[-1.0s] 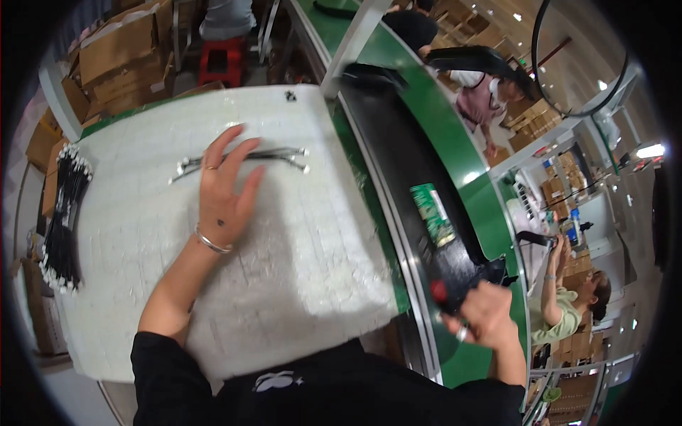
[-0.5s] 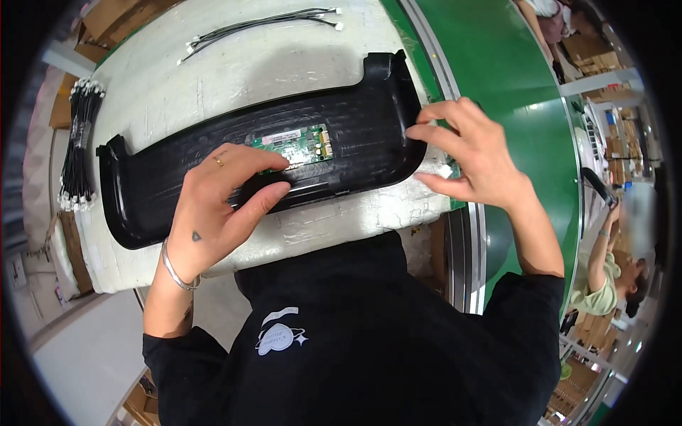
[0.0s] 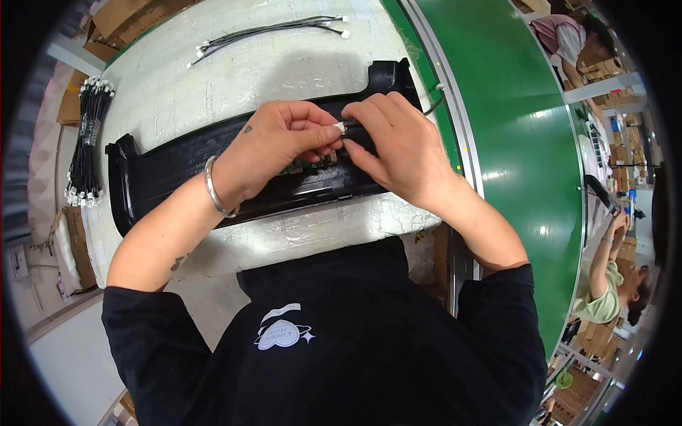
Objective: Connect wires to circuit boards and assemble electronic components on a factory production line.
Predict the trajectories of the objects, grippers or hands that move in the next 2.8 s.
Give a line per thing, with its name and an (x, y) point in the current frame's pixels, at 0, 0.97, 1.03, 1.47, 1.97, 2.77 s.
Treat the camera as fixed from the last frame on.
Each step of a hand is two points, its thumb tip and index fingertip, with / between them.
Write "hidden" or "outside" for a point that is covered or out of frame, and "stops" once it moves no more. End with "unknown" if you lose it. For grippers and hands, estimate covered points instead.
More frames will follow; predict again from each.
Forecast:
black plastic housing: (261, 165) (261, 165) (261, 165) (285, 168) (413, 91) (551, 93)
green circuit board: (304, 163) (296, 153) (296, 154) (301, 154) (449, 92) (557, 118)
black wire with white connector: (368, 126) (368, 148) (366, 148) hidden hidden (572, 168)
left hand: (340, 131)/(340, 135) (284, 172)/(297, 115) (284, 173)/(297, 115) (280, 171)/(295, 106) unknown
right hand: (362, 142)/(366, 132) (354, 156)/(356, 149) (353, 157)/(354, 150) (330, 196)/(335, 172) (456, 146)/(475, 138) (433, 200)/(436, 195)

